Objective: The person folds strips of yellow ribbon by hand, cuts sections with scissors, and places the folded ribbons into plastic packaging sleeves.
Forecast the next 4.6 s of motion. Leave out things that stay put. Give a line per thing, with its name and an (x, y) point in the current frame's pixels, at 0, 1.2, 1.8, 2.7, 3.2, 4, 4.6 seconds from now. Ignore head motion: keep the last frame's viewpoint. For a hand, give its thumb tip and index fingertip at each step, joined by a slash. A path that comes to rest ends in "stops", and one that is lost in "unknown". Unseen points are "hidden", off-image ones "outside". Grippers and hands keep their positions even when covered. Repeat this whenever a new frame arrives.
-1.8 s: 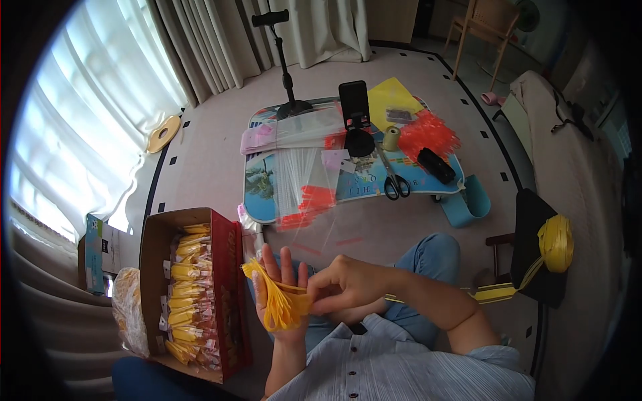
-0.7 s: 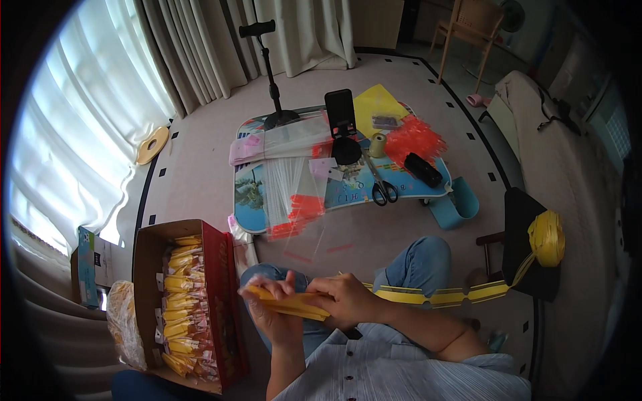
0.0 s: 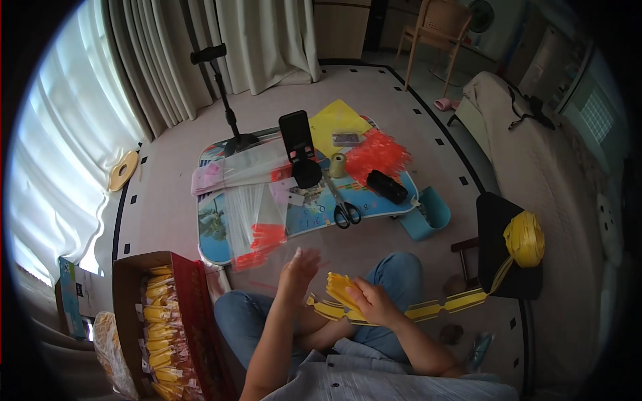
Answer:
folded yellow ribbon bundle: (343, 291) (325, 295) (314, 304) (307, 310) (299, 308) (278, 309) (271, 319)
clear plastic sleeve with white header: (307, 267) (303, 266) (246, 288) (265, 292) (253, 293) (254, 304) (255, 316)
left hand: (303, 253)/(310, 249) (292, 275)/(298, 263) (270, 293)/(276, 286) (294, 307)/(295, 301) (275, 299)/(280, 296) (303, 318)/(319, 306) (294, 323)/(309, 300)
right hand: (349, 290)/(353, 291) (330, 289)/(331, 284) (319, 299)/(322, 294) (309, 307)/(311, 267) (333, 321)/(321, 319) (322, 329)/(311, 324) (315, 331)/(304, 329)

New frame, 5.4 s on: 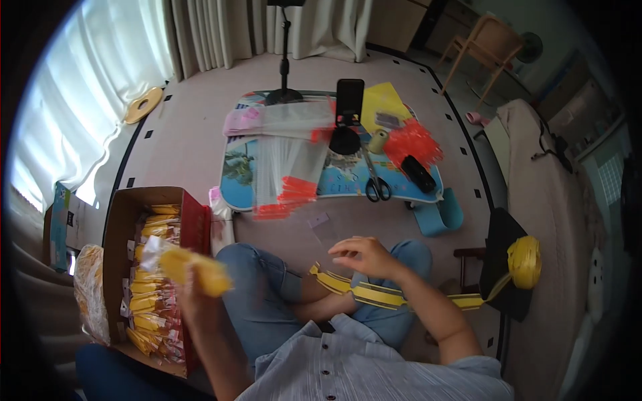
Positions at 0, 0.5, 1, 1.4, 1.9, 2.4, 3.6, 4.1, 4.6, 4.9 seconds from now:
folded yellow ribbon bundle: (197, 272) (149, 319) hidden hidden hidden hidden hidden hidden hidden hidden
clear plastic sleeve with white header: (184, 267) (145, 316) hidden hidden hidden hidden hidden hidden hidden hidden
folded yellow ribbon bundle: hidden hidden hidden hidden (206, 280) (201, 275) (160, 276) (263, 296) (174, 280) (186, 274)
long yellow ribbon strip: (379, 295) (380, 299) (366, 284) (350, 277) (302, 286) (316, 276) (287, 283) (363, 291) (287, 290) (300, 281)
yellow ribbon roll: (525, 262) (525, 262) (521, 267) (520, 276) (517, 280) (518, 285) (521, 278) (519, 283) (522, 267) (523, 271)
left hand: (189, 270)/(188, 255) (128, 302)/(104, 320) (305, 308)/(302, 263) (268, 288)/(292, 249) (182, 274)/(196, 244) (197, 268)/(211, 243) (159, 265)/(168, 253) (277, 317)/(290, 262) (152, 268)/(163, 256) (185, 271)/(199, 256)
right hand: (339, 263)/(335, 257) (357, 293)/(354, 285) (304, 291)/(290, 271) (250, 284)/(233, 265) (235, 250)/(238, 249) (282, 292)/(294, 285) (296, 297)/(308, 293) (232, 292)/(237, 284) (305, 285)/(308, 289) (290, 297)/(298, 292)

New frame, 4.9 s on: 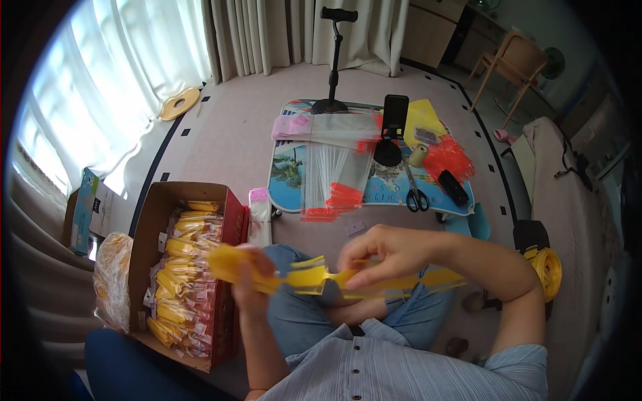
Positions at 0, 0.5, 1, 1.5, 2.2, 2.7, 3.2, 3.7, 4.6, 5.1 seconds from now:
folded yellow ribbon bundle: (239, 267) (329, 288) (313, 266) (303, 260) (316, 266) (308, 263) (331, 269) (317, 277) (309, 275) (330, 274)
black-handled scissors: (413, 188) (413, 188) (416, 184) (390, 315) (350, 304) (416, 189) stops
long yellow ribbon strip: (346, 281) (402, 295) (410, 295) (400, 297) (405, 285) (446, 290) stops
left hand: (237, 263)/(253, 250) (341, 301)/(336, 256) (311, 260)/(320, 248) (290, 250)/(305, 241) (301, 260)/(306, 231) (290, 254)/(305, 232) (305, 249)/(325, 228) (290, 257)/(306, 232) (303, 266)/(322, 244) (286, 262)/(304, 245)
right hand: (353, 288)/(357, 286) (313, 284)/(310, 280) (418, 203)/(422, 196) (398, 324)/(375, 312) (351, 333)/(347, 305) (417, 200)/(423, 197) (375, 285)/(365, 287) (349, 284)/(351, 272) (349, 281)/(345, 278) (351, 283)/(350, 270)

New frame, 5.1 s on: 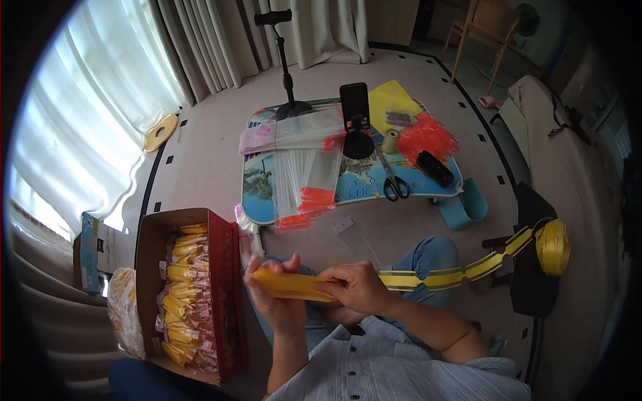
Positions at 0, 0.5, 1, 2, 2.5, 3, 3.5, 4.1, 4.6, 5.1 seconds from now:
folded yellow ribbon bundle: (293, 286) (365, 271) (397, 252) (351, 287) (344, 287) (343, 283) (341, 284) (338, 283) (336, 275) (328, 271)
clear plastic sleeve with white header: (356, 244) (356, 244) (364, 238) (264, 265) (260, 265) (287, 273) (282, 275) (293, 270) (297, 260) (300, 253)
left hand: (246, 280)/(262, 261) (344, 249)/(355, 249) (358, 252)/(354, 251) (283, 268)/(292, 262) (287, 273)/(295, 263) (298, 273)/(310, 264) (299, 276)/(311, 265) (314, 277)/(316, 268) (311, 266)/(313, 265) (334, 274)/(339, 270)
right hand: (319, 292)/(318, 279) (372, 274)/(373, 266) (401, 248)/(401, 245) (353, 286)/(359, 284) (344, 287)/(346, 285) (343, 282)/(348, 281) (345, 286)/(351, 278) (345, 285)/(349, 242) (370, 298)/(360, 251) (368, 292)/(357, 283)

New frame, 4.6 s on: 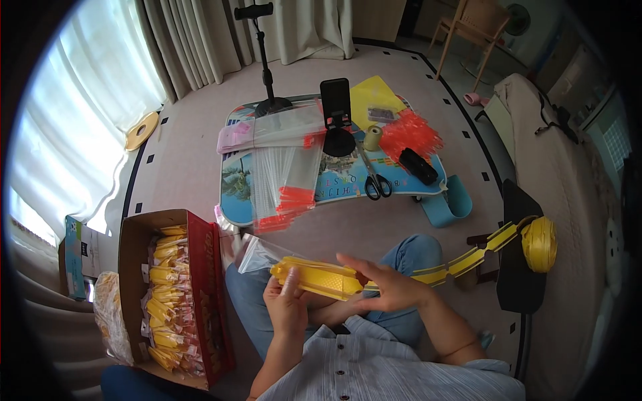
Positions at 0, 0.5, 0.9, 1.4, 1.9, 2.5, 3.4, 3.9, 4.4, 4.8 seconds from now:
folded yellow ribbon bundle: (317, 278) (309, 274) (316, 281) (313, 282) (311, 274) (305, 275) (163, 343) hidden hidden hidden
clear plastic sleeve with white header: (276, 263) (279, 256) (263, 260) (283, 268) (288, 263) (292, 270) (159, 341) hidden hidden hidden
long yellow ribbon strip: (429, 276) (429, 276) (429, 276) (429, 276) (429, 276) (429, 276) (382, 282) (342, 294) (318, 309) (286, 314)
yellow ribbon roll: (540, 244) (540, 244) (540, 244) (540, 244) (540, 244) (540, 244) (540, 244) (534, 259) (533, 269) (536, 254)
folded yellow ribbon bundle: hidden hidden hidden hidden hidden hidden hidden hidden (233, 304) (177, 311)
left hand: (291, 269)/(293, 268) (314, 278)/(319, 273) (268, 267)/(285, 258) (271, 266)/(286, 263) (320, 279)/(335, 270) (326, 286)/(343, 275) (142, 338)/(127, 349) (275, 335)/(280, 275) (216, 301)/(234, 275) (155, 306)/(159, 287)
right hand: (352, 302)/(340, 255) (349, 296)/(338, 287) (353, 299)/(344, 292) (350, 302)/(339, 295) (352, 297)/(342, 292) (346, 299)/(337, 292) (354, 286)/(356, 282) (254, 309)/(253, 303) (206, 279)/(213, 276) (312, 308)/(316, 307)

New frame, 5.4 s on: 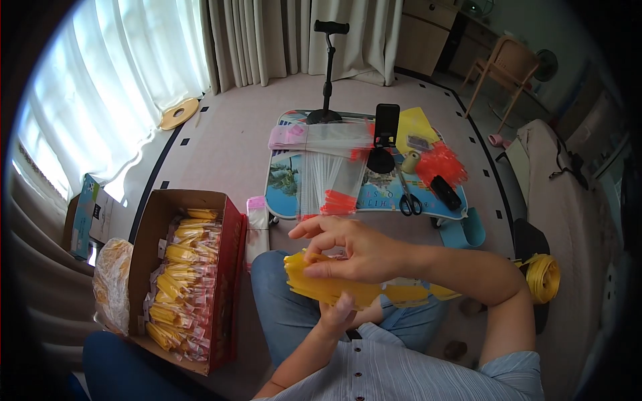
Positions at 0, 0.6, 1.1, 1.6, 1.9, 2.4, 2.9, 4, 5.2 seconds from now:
black-handled scissors: (406, 193) (406, 193) (406, 193) (406, 193) (406, 193) (406, 193) (406, 193) (362, 302) (330, 314)
long yellow ribbon strip: (406, 294) (326, 291) (405, 287) (372, 296) (319, 285) (408, 289) (403, 292) (407, 267) (403, 263)
folded yellow ribbon bundle: (329, 284) (213, 275) (314, 284) (287, 275) (204, 276) (322, 284) (327, 275) (288, 260) (277, 265)
left hand: (335, 295)/(339, 253) (193, 265)/(201, 250) (295, 295)/(318, 250) (277, 270)/(292, 248) (186, 266)/(197, 251) (315, 281)/(328, 254) (334, 271)/(330, 253) (277, 253)/(288, 233) (262, 260)/(270, 237)
right hand: (310, 275)/(311, 270) (350, 283)/(348, 290) (298, 271)/(300, 267) (298, 249)/(286, 232) (357, 280)/(356, 287) (316, 281)/(314, 276) (320, 262)/(315, 259) (367, 326)/(355, 303) (338, 338)/(329, 312)

